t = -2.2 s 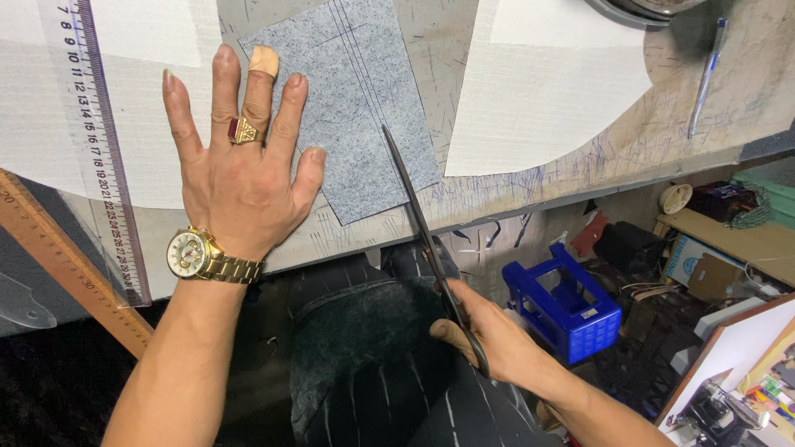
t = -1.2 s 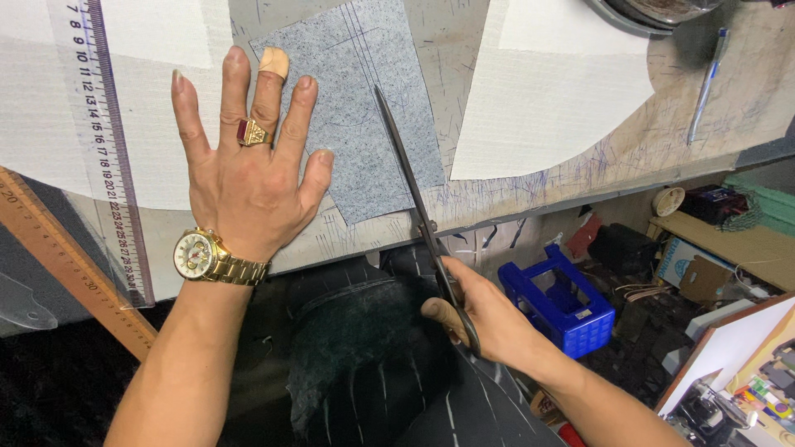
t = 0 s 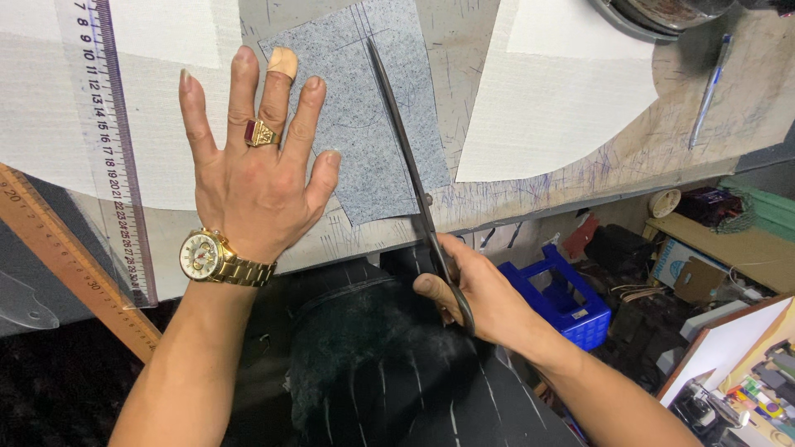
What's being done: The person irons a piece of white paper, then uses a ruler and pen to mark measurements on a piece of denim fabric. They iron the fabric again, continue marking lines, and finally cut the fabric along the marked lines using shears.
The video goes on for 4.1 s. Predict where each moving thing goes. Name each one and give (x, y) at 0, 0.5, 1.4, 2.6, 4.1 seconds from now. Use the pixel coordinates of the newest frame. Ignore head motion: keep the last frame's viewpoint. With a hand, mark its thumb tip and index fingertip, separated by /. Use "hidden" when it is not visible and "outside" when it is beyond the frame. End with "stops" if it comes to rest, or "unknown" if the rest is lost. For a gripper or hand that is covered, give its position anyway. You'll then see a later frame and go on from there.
large dark metal shears: (421, 202) (423, 200) (414, 179) (631, 196) (607, 183)
marked blue-grey denim piece: (365, 113) (365, 113) (365, 113) (396, 135) (55, 134)
left hand: (336, 146)/(322, 79) (335, 146)/(322, 78) (336, 144)/(322, 77) (377, 81)/(401, 49) outside
right hand: (415, 279)/(412, 261) (411, 277)/(416, 268) (401, 254)/(411, 246) (605, 252)/(593, 231) (577, 263)/(569, 230)

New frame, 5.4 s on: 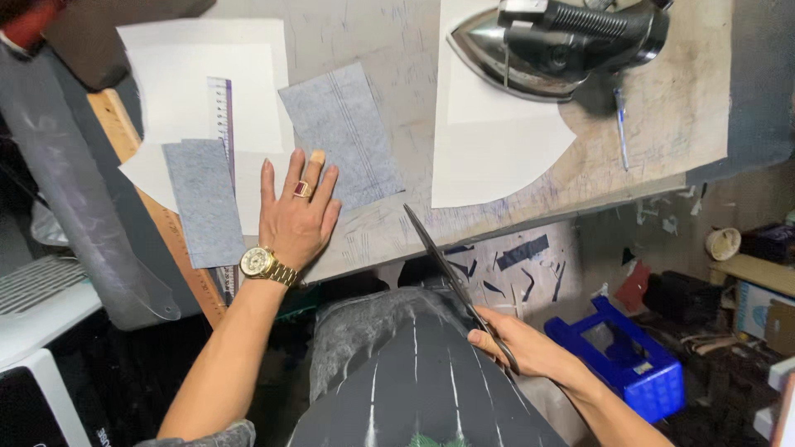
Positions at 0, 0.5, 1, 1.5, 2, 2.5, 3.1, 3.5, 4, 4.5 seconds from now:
large dark metal shears: (452, 278) (421, 262) (423, 270) (424, 273) (424, 272) (422, 271) (416, 254) (416, 254) (414, 247) (403, 225)
left hand: (339, 199)/(334, 171) (340, 196)/(321, 153) (344, 198)/(320, 153) (344, 199)/(320, 152) (343, 199)/(320, 151) (343, 199)/(319, 152) (344, 198)/(320, 151) (344, 198)/(320, 152) (342, 192)/(317, 148) (328, 153)/(312, 106)
right hand: (467, 334)/(472, 339) (425, 313)/(423, 311) (422, 320)/(428, 301) (424, 326)/(430, 303) (423, 326)/(426, 308) (420, 323)/(425, 306) (412, 307)/(414, 291) (409, 306)/(418, 284) (408, 301)/(410, 294) (394, 272)/(400, 267)

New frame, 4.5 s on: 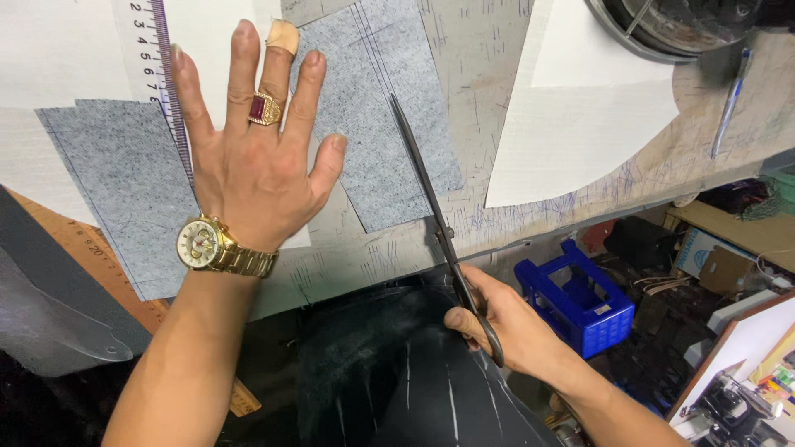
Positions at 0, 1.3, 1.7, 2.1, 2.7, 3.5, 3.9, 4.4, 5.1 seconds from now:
large dark metal shears: (443, 232) (439, 215) (435, 208) (436, 207) (428, 184) (433, 176) (771, 200) outside outside
marked blue-grey denim piece: (379, 115) (379, 115) (379, 115) (379, 115) (379, 115) (379, 115) (364, 138) (387, 150) (406, 108)
black and silver steam iron: (683, 20) (683, 20) (683, 20) (683, 20) (683, 20) (683, 20) (683, 20) (683, 20) outside
left hand: (341, 130)/(320, 51) (339, 126)/(320, 54) (340, 127)/(320, 53) (341, 124)/(321, 53) (341, 124)/(321, 53) (341, 125)/(321, 52) (318, 158)/(327, 130) (420, 205)/(403, 196) (421, 145)/(350, 125)
right hand: (444, 313)/(432, 280) (436, 297)/(429, 268) (425, 287)/(426, 264) (425, 285)/(432, 273) (418, 266)/(419, 249) (428, 259)/(436, 255) (690, 235)/(673, 247) (765, 101)/outside outside

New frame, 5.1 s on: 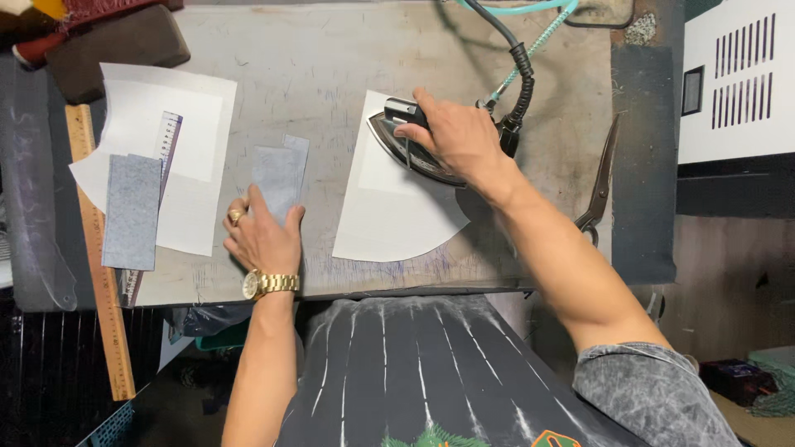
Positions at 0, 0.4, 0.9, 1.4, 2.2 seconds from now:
marked blue-grey denim piece: (281, 181) (277, 191) (269, 229) (269, 270) (127, 214)
black and silver steam iron: (435, 143) (452, 122) (436, 151) (409, 183) (385, 199)
left hand: (300, 210)/(254, 188) (293, 215)/(257, 214) (276, 242)/(251, 234) (281, 278)/(257, 273) (137, 225)/(109, 210)
right hand: (400, 128)/(418, 96) (420, 92)/(457, 85) (409, 131)/(437, 125) (372, 191)/(403, 180) (170, 188)/(182, 170)

